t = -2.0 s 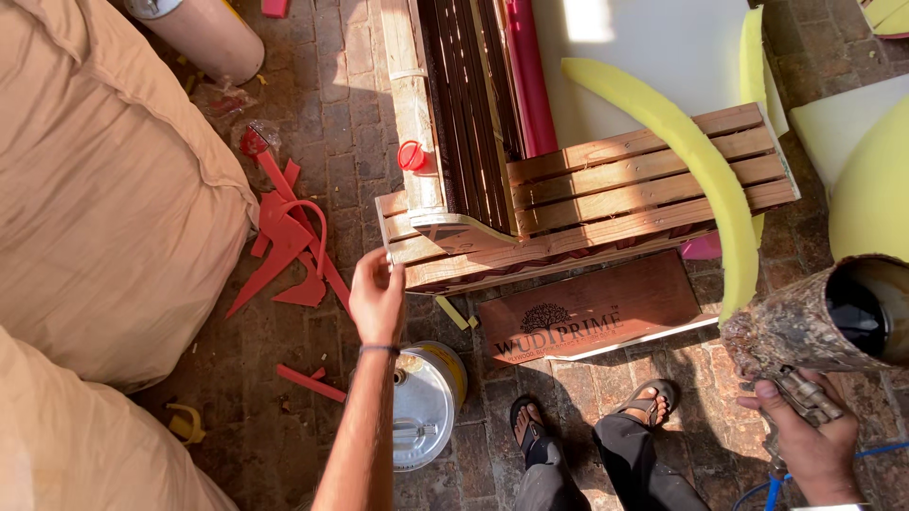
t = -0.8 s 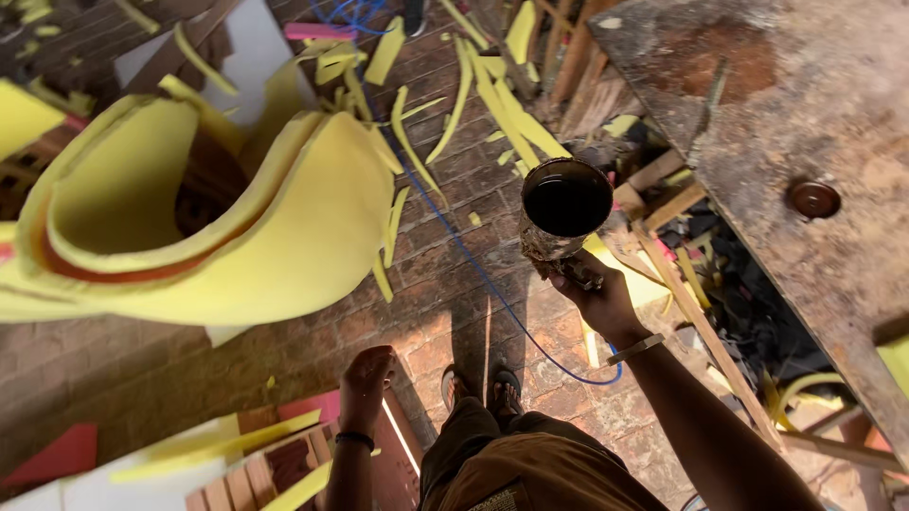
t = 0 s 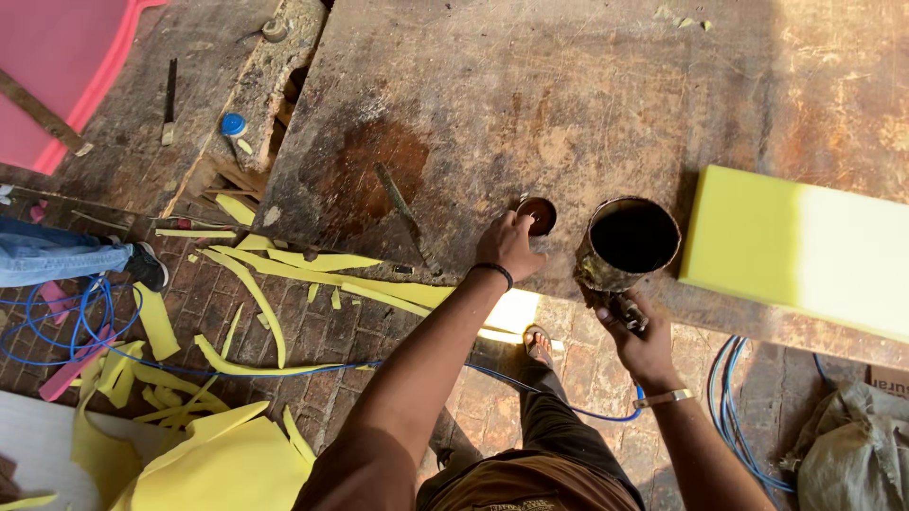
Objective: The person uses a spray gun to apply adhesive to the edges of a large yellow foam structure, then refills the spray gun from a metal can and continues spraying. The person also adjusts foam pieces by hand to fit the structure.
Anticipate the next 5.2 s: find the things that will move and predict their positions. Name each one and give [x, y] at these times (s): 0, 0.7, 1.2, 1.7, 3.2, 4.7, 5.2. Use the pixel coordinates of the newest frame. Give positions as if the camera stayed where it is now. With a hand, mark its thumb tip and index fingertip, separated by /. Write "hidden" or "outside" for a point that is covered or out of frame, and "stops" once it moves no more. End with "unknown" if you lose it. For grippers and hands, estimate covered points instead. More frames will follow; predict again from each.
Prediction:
glue-crusted metal spray gun: [619, 270] [545, 212] [346, 309] [246, 458] outside [45, 502] [30, 489]
round metal spray gun lid: [535, 216] [466, 171] [75, 438] outside outside outside outside
blue air hose: [490, 373] [484, 321] [369, 375] outside [18, 499] [78, 368] [73, 357]
left hand: [543, 256]/[527, 217] [467, 204]/[433, 192] [239, 394]/[168, 378] outside outside outside outside
right hand: [598, 314]/[609, 290] [547, 250]/[550, 225] [375, 339]/[361, 310] [281, 470]/[258, 440] outside [76, 461]/[71, 469] [64, 450]/[62, 455]

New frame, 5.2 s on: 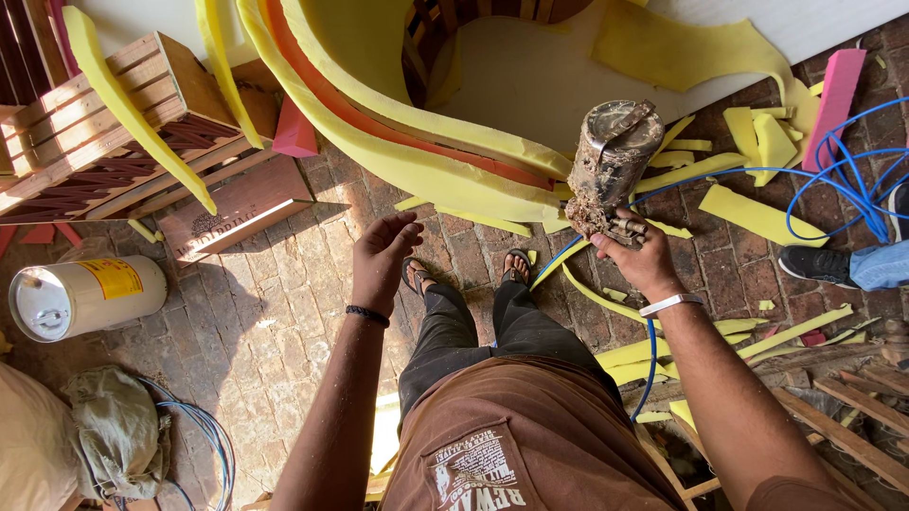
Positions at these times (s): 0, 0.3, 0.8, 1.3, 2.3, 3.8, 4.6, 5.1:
glue-crusted metal spray gun: [606, 177] [630, 193] [559, 147] [499, 108] [438, 74] outside outside outside
round metal spray gun lid: [623, 126] [641, 143] [571, 88] [500, 43] outside outside outside outside
blue air hose: [652, 362] [687, 376] [621, 324] [580, 284] [535, 258] [424, 218] [380, 149] [340, 156]
left hand: [411, 227]/[413, 218] [410, 230]/[411, 222] [402, 227]/[404, 218] [370, 230]/[373, 222] [332, 210]/[338, 203] [234, 151]/[245, 147] [201, 64]/[213, 62] [197, 17]/[211, 18]
right hand: [597, 238]/[601, 226] [628, 249]/[638, 226] [555, 212]/[559, 201] [503, 179]/[507, 171] [450, 147]/[453, 136] [345, 85]/[353, 53] [315, 13]/outside [299, 7]/outside

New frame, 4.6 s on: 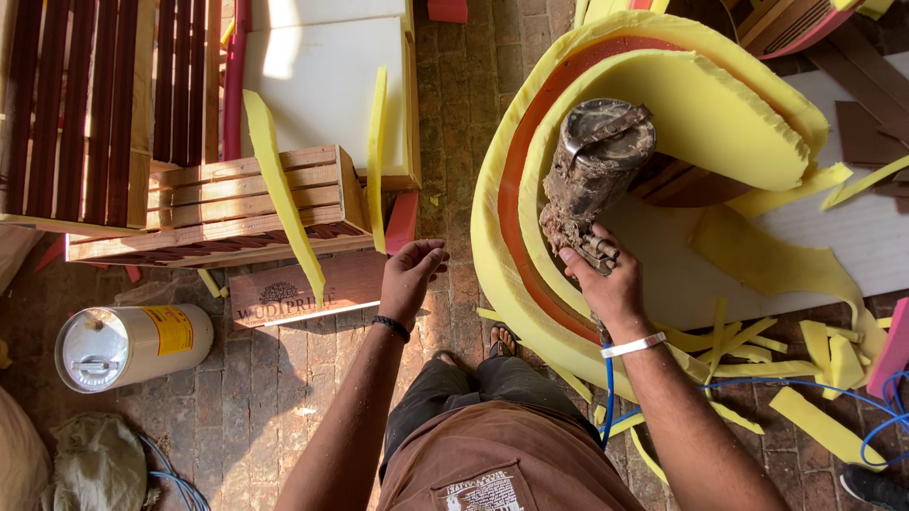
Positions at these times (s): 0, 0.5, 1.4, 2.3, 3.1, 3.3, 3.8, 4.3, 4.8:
glue-crusted metal spray gun: [587, 186] [593, 179] [598, 154] [626, 158] [620, 171] [605, 205] [593, 210] [605, 193] [636, 106]
round metal spray gun lid: [609, 131] [626, 123] [644, 101] [676, 108] [665, 127] [647, 164] [627, 168] [646, 149] [694, 49]
blue air hose: [609, 395] [577, 398] [522, 375] [535, 360] [534, 369] [530, 396] [515, 397] [516, 383] [538, 318]
left hand: [438, 251]/[442, 246] [442, 209]/[448, 207] [449, 174]/[456, 178] [465, 164]/[471, 167] [464, 174]/[471, 176] [467, 178]/[474, 181] [463, 187]/[471, 190] [456, 177]/[463, 182] [457, 164]/[464, 167]
right hand: [569, 252]/[576, 235] [559, 245]/[572, 230] [555, 215]/[585, 196] [579, 213]/[599, 200] [573, 226]/[590, 217] [563, 255]/[576, 248] [548, 257]/[575, 244] [558, 244]/[579, 235] [583, 166]/[611, 153]

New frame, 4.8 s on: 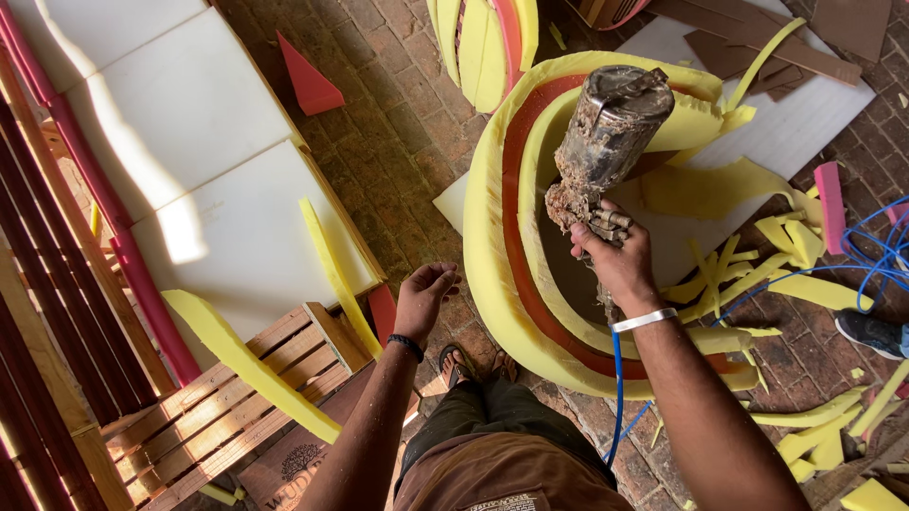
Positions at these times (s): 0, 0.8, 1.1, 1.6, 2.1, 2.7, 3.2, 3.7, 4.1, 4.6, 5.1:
glue-crusted metal spray gun: [598, 156] [588, 111] [582, 111] [600, 113] [617, 102] [593, 138] [599, 158] [616, 162] [602, 205] [604, 170] [650, 94]
round metal spray gun lid: [629, 92] [614, 51] [609, 57] [634, 65] [654, 52] [624, 91] [629, 110] [647, 111] [622, 155] [623, 118] [684, 34]
blue air hose: [619, 390] [608, 338] [583, 328] [558, 316] [565, 306] [584, 346] [597, 372] [607, 381] [638, 430] [632, 393] [620, 313]
left hand: [449, 273]/[454, 269] [443, 233]/[446, 232] [441, 189]/[446, 190] [450, 179]/[456, 181] [456, 176]/[461, 178] [458, 175]/[462, 177] [457, 190]/[461, 191] [462, 199]/[466, 201] [463, 206]/[468, 207] [464, 216]/[469, 216] [450, 197]/[455, 199]
right hand: [578, 228]/[593, 203] [569, 180]/[573, 164] [560, 176]/[569, 163] [563, 172]/[572, 168] [578, 158]/[590, 147] [569, 199]/[581, 184] [576, 220]/[586, 208] [593, 223]/[609, 207] [591, 267]/[604, 245] [590, 235]/[602, 216] [617, 157]/[631, 143]

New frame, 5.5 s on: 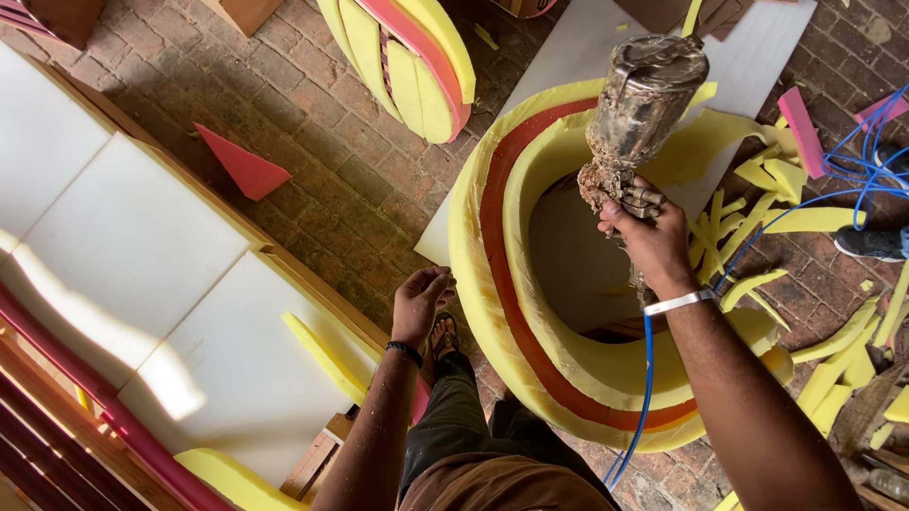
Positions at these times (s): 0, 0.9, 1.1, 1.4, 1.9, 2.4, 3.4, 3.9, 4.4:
glue-crusted metal spray gun: [632, 131] outside outside outside outside [664, 483] [596, 285] [569, 273] [574, 276]
round metal spray gun lid: [659, 62] outside outside outside outside [726, 462] [666, 264] [640, 267] [633, 274]
blue air hose: [649, 380] outside outside outside outside [429, 502] [368, 343] [339, 294] [368, 262]
left hand: [442, 276]/[447, 273] outside outside [406, 478]/[407, 464] [437, 482]/[436, 468] [414, 459]/[419, 445] [332, 232]/[334, 234] [368, 164]/[367, 167] [419, 162]/[422, 160]
right hand: [611, 204]/[616, 182] outside/[757, 509] outside outside outside outside/[627, 494] [522, 316]/[535, 304] [488, 282]/[526, 279] [504, 275]/[540, 291]

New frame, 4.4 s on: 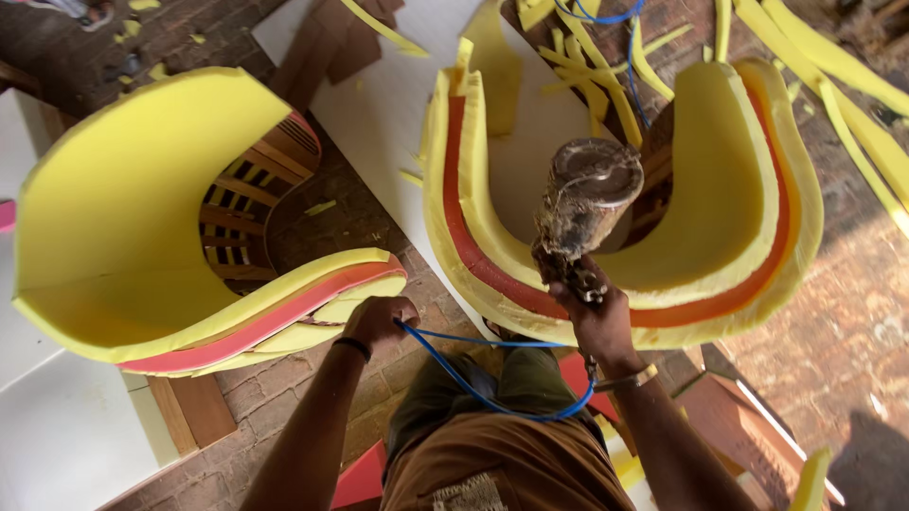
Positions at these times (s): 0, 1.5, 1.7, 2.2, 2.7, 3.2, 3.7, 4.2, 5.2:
glue-crusted metal spray gun: [578, 223] [563, 378] [547, 338] [555, 334] [537, 251] [532, 247] [534, 171] [531, 136] [525, 143]
round metal spray gun lid: [596, 170] [625, 370] [603, 320] [609, 316] [580, 217] [572, 208] [567, 123] [557, 84] [550, 89]
blue air hose: [490, 405] [363, 425] [356, 412] [362, 407] [366, 381] [377, 390] [400, 359] [407, 339] [405, 350]
left hand: [413, 321]/[411, 317] [386, 310]/[384, 308] [383, 301]/[384, 299] [378, 304]/[379, 301] [369, 287]/[371, 286] [369, 296]/[372, 290] [369, 279]/[368, 275] [371, 271]/[369, 268] [364, 285]/[366, 282]
right hand: [556, 289]/[578, 257] [485, 402]/[527, 395] [476, 368]/[516, 361] [484, 363]/[525, 357] [477, 300]/[514, 288] [478, 295]/[516, 282] [488, 228]/[513, 211] [492, 197]/[524, 178] [487, 206]/[520, 186]

